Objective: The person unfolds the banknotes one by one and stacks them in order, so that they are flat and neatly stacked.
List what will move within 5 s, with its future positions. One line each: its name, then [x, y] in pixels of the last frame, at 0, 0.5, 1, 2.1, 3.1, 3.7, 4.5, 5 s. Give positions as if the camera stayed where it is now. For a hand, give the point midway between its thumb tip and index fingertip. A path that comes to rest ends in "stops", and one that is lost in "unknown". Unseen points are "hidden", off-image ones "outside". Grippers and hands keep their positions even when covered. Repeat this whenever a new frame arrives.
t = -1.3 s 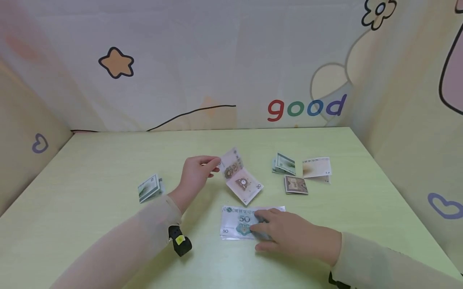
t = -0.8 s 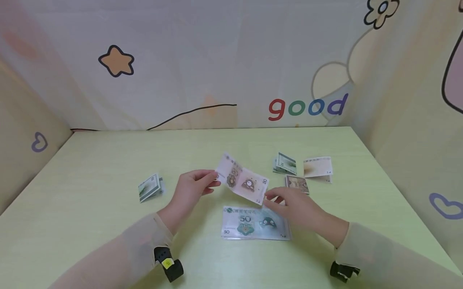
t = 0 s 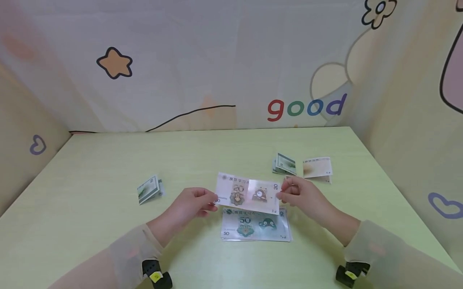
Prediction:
pink 20 banknote: [248, 193] [251, 205] [253, 216] [254, 222] stops
left hand: [222, 195] [223, 212] [224, 222] [225, 227] [245, 227] [253, 238] stops
right hand: [277, 190] [280, 197] [281, 207] [277, 214] [276, 221] [280, 207] [330, 160] [324, 163]

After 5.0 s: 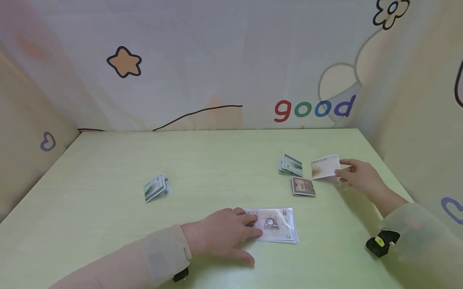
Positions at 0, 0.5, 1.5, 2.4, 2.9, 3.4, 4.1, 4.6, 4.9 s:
pink 20 banknote: [326, 167] [324, 157] [300, 162] [279, 171] [273, 182] [265, 193] [262, 212] [261, 220] [260, 223]
left hand: [259, 240] [262, 237] [272, 197] [264, 180] [250, 184] [240, 188] [235, 207] [234, 216] [233, 219]
right hand: [332, 165] [332, 155] [309, 160] [264, 190] [291, 171] [291, 185] [289, 207] [287, 214] [286, 218]

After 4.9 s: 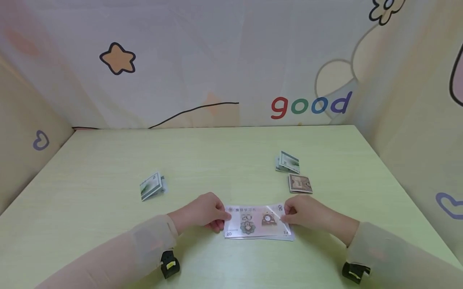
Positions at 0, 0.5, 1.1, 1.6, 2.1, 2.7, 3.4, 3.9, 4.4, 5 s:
green 2 banknote: [152, 186] [152, 186] [152, 186] [152, 186] [152, 186] [152, 186] [152, 186] [156, 184] [153, 186] [163, 184]
left hand: [230, 216] [230, 215] [233, 212] [234, 223] [234, 218] [201, 195] [168, 185] [169, 182] [160, 174] [161, 162]
right hand: [283, 215] [278, 209] [278, 217] [275, 222] [274, 220] [274, 221] [274, 221] [274, 221] [273, 219] [270, 216]

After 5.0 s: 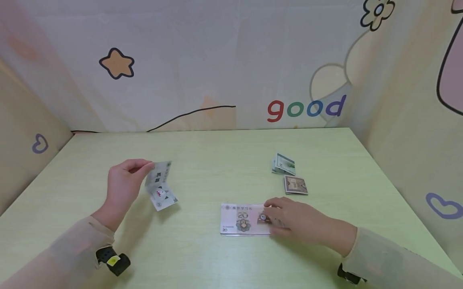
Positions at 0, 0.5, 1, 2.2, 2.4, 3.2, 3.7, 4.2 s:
green 2 banknote: [161, 185] [192, 183] [223, 186] [252, 200] [252, 203] [252, 215] [253, 219] [254, 219]
left hand: [159, 164] [184, 159] [212, 161] [225, 205] [225, 211] [226, 223] [225, 226] [239, 221]
right hand: [266, 217] [259, 209] [251, 206] [275, 193] [275, 195] [273, 206] [273, 209] [271, 209]

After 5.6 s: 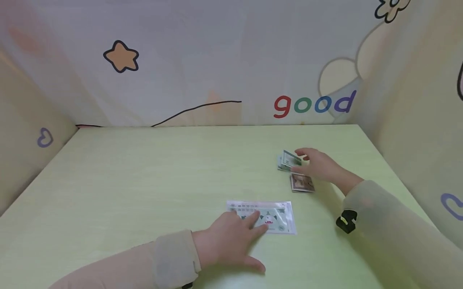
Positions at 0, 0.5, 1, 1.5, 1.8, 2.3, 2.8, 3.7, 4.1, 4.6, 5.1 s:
green 2 banknote: [289, 161] [289, 160] [289, 153] [286, 154] [281, 164] [264, 185] [259, 207] [261, 199] [262, 210] [260, 217] [259, 218]
left hand: [267, 240] [267, 239] [269, 234] [267, 219] [255, 189] [251, 169] [260, 181] [237, 191] [237, 205] [236, 213] [237, 208]
right hand: [291, 160] [288, 160] [291, 147] [290, 145] [287, 152] [270, 171] [263, 187] [282, 197] [284, 207] [281, 213] [278, 209]

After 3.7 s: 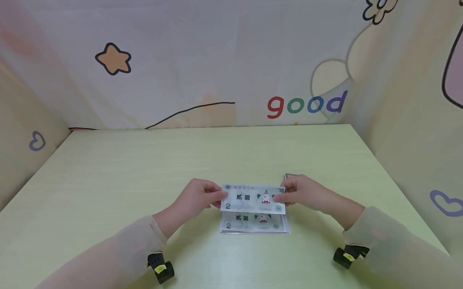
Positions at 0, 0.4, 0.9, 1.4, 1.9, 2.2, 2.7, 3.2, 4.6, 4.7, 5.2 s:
green 2 banknote: [253, 199] [254, 210] [253, 216] [252, 217] [251, 217] stops
small brown banknote: [291, 176] [291, 176] [291, 176] [291, 176] [291, 176] [291, 176] [291, 176] [294, 182] [259, 190] [257, 198] [253, 201]
left hand: [230, 192] [230, 205] [229, 213] [230, 208] [235, 228] [233, 235] [238, 230] [239, 224] [250, 176] [253, 180] [243, 186]
right hand: [274, 196] [277, 207] [274, 213] [271, 208] [268, 222] [270, 230] [270, 218] [291, 179] [266, 180] [262, 184] [263, 195]

